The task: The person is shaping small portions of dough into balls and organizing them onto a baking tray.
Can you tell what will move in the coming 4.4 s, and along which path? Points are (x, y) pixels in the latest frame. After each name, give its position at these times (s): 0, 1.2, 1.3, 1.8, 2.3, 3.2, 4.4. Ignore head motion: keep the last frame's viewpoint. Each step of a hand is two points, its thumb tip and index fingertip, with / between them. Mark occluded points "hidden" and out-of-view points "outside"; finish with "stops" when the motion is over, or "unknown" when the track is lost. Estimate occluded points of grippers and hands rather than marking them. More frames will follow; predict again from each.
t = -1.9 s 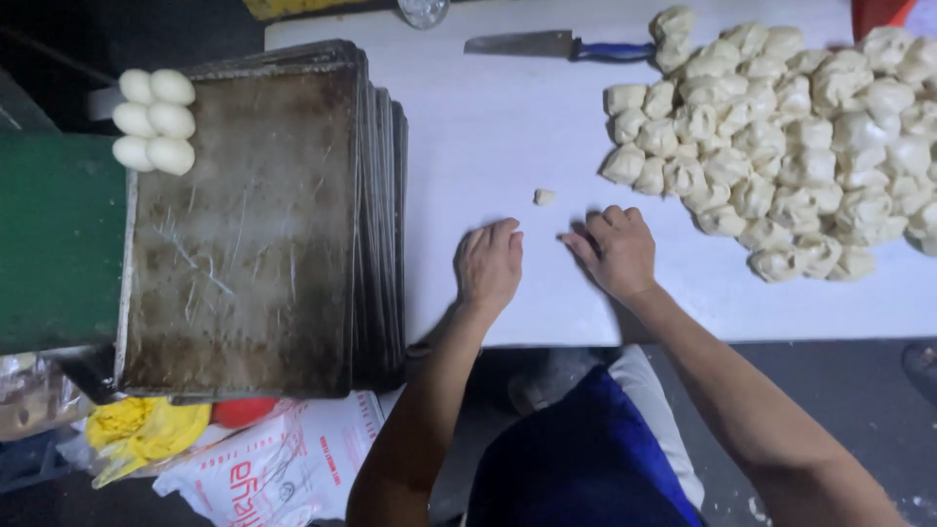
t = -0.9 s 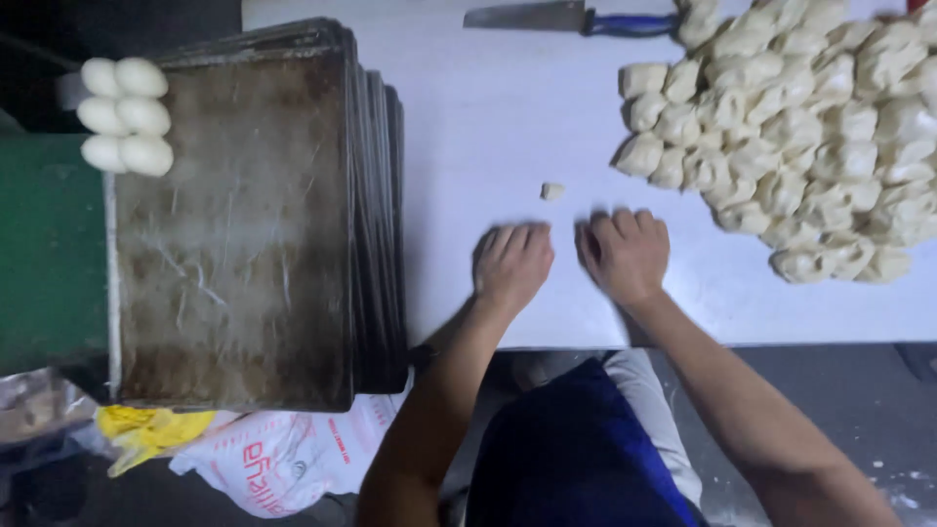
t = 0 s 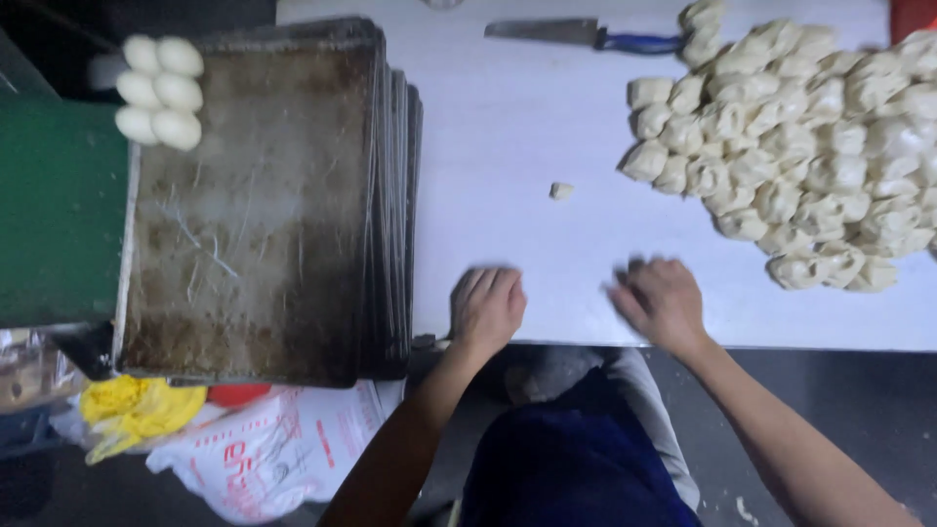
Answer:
dough ball: hidden (539, 297) (542, 303) (520, 228) (499, 155) stops
dough ball: hidden (565, 298) (565, 300) (548, 135) (528, 145) stops
left hand: (525, 286)/(524, 278) (548, 322)/(539, 272) (561, 333)/(548, 263) (547, 164)/(554, 122) (675, 164)/(638, 152) (501, 242)/(485, 254) (505, 233)/(501, 219)
right hand: (607, 291)/(624, 292) (560, 329)/(577, 263) (607, 315)/(635, 258) (639, 277)/(644, 268) (656, 258)/(664, 241) (564, 234)/(585, 233) (567, 236)/(598, 213)

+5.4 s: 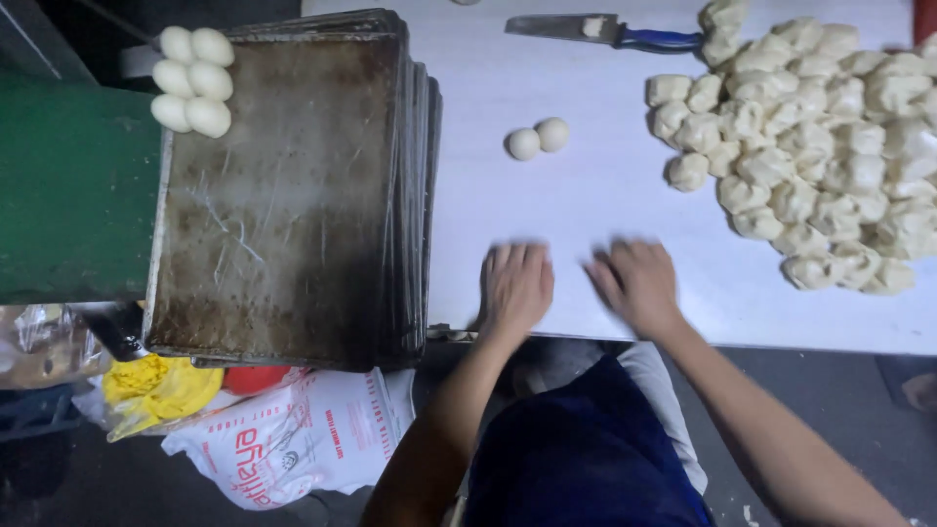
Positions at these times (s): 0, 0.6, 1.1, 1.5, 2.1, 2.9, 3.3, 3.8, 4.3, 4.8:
left hand: (544, 257)/(540, 248) (573, 203)/(566, 201) (573, 195)/(566, 178) (524, 278)/(528, 262) (534, 266)/(534, 260) (542, 220)/(542, 208) (574, 214)/(576, 199) (608, 188)/(605, 172) (591, 198)/(589, 191) (567, 220)/(571, 212)
right hand: (586, 258)/(608, 263) (578, 205)/(598, 211) (597, 196)/(614, 199) (624, 271)/(641, 275) (622, 277)/(638, 275) (626, 234)/(643, 242) (605, 252)/(625, 253) (604, 217)/(624, 221) (616, 228)/(636, 232) (621, 240)/(640, 251)

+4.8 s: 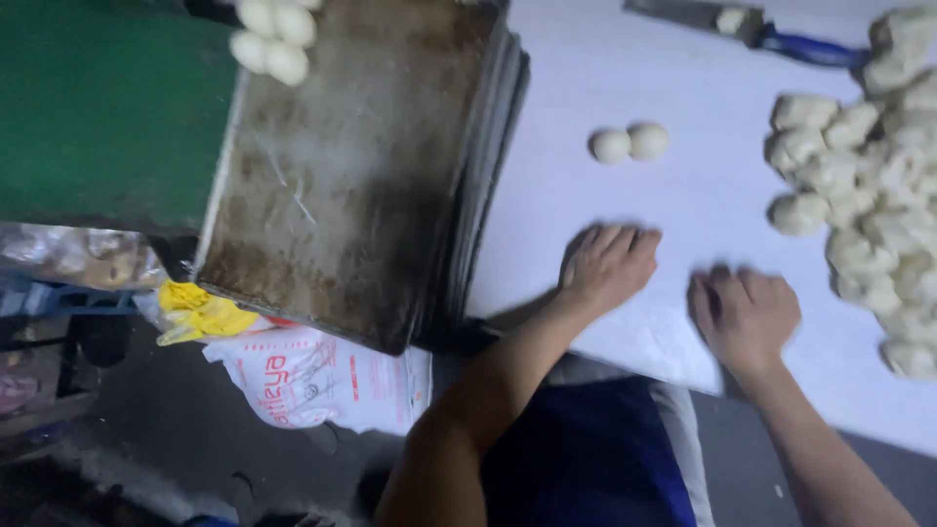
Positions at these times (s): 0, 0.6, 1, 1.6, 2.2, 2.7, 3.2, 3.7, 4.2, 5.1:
dough ball: hidden hidden (600, 247) (614, 176) stops
dough ball: hidden hidden (683, 276) (642, 172) stops
dough ball: (798, 214) (798, 214) (798, 214) (798, 214) (900, 210) (761, 283) hidden hidden hidden hidden
left hand: (645, 248)/(652, 240) (665, 258)/(661, 250) (606, 266)/(607, 229) (618, 189)/(613, 157) (616, 193)/(614, 161) (631, 263)/(624, 240) (598, 278)/(587, 273) (607, 330)/(591, 326) (679, 258)/(679, 248) (645, 294)/(651, 275)
right hand: (698, 279)/(718, 296) (690, 277)/(702, 275) (677, 295)/(701, 261) (634, 186)/(648, 150) (879, 219)/(891, 193) (765, 299)/(786, 275) (680, 292)/(700, 287) (674, 324)/(693, 329) (697, 219)/(716, 232) (681, 262)/(705, 272)

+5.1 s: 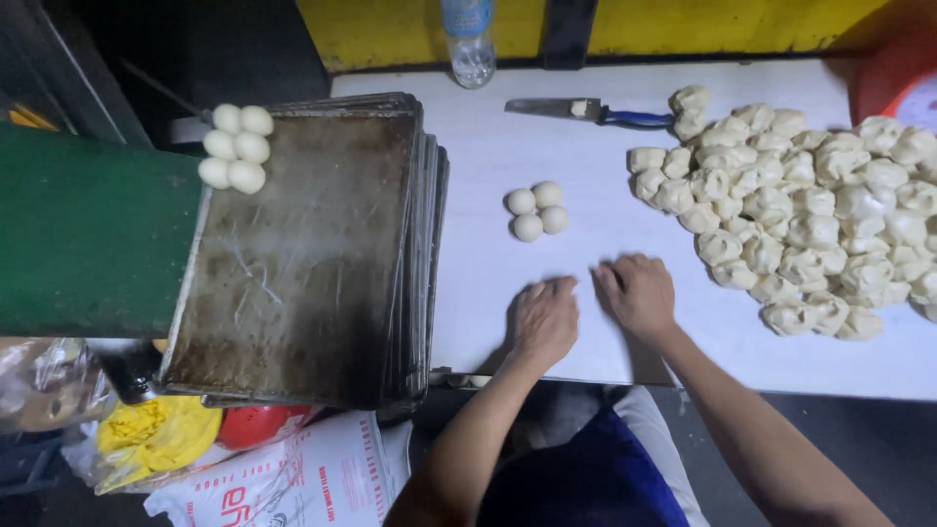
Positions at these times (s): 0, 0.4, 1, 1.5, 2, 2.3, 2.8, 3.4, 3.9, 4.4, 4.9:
left hand: (573, 302)/(574, 287) (576, 264)/(576, 246) (548, 293)/(550, 274) (554, 317)/(558, 302) (600, 255)/(596, 249) (544, 326)/(549, 311) (586, 282)/(589, 262) (600, 259)/(600, 247) (601, 238)/(601, 227) (572, 286)/(574, 270) (561, 301)/(564, 284)
right hand: (594, 273)/(615, 278) (612, 238)/(630, 247) (627, 286)/(642, 292) (612, 307)/(630, 314) (604, 258)/(623, 268) (638, 319)/(654, 326) (610, 289)/(630, 289) (610, 266)/(628, 271) (614, 256)/(632, 264) (628, 289)/(644, 295) (629, 320)/(643, 321)

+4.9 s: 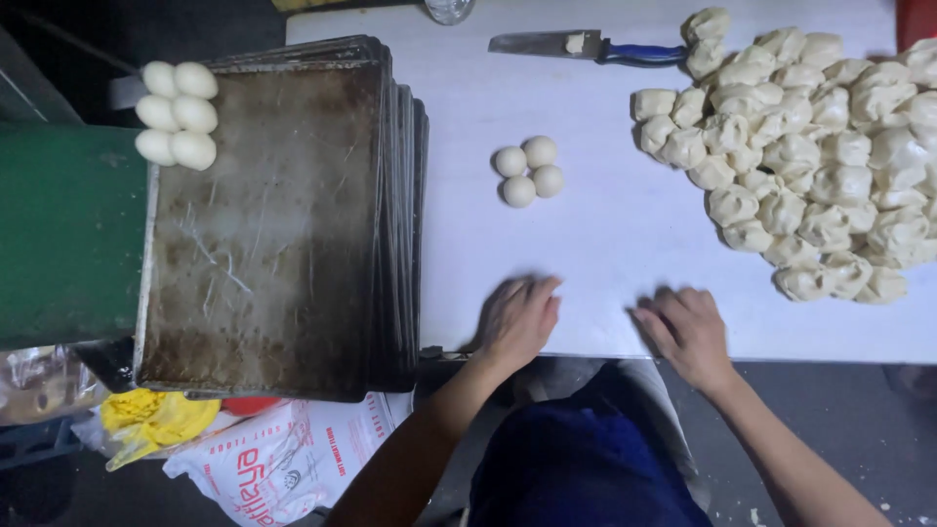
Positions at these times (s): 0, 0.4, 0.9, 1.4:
left hand: (556, 291)/(559, 273) (602, 236)/(605, 222) (589, 265)/(591, 258) (566, 322)/(580, 287)
right hand: (630, 307)/(645, 307) (605, 245)/(623, 247) (618, 272)/(633, 269) (636, 320)/(626, 289)

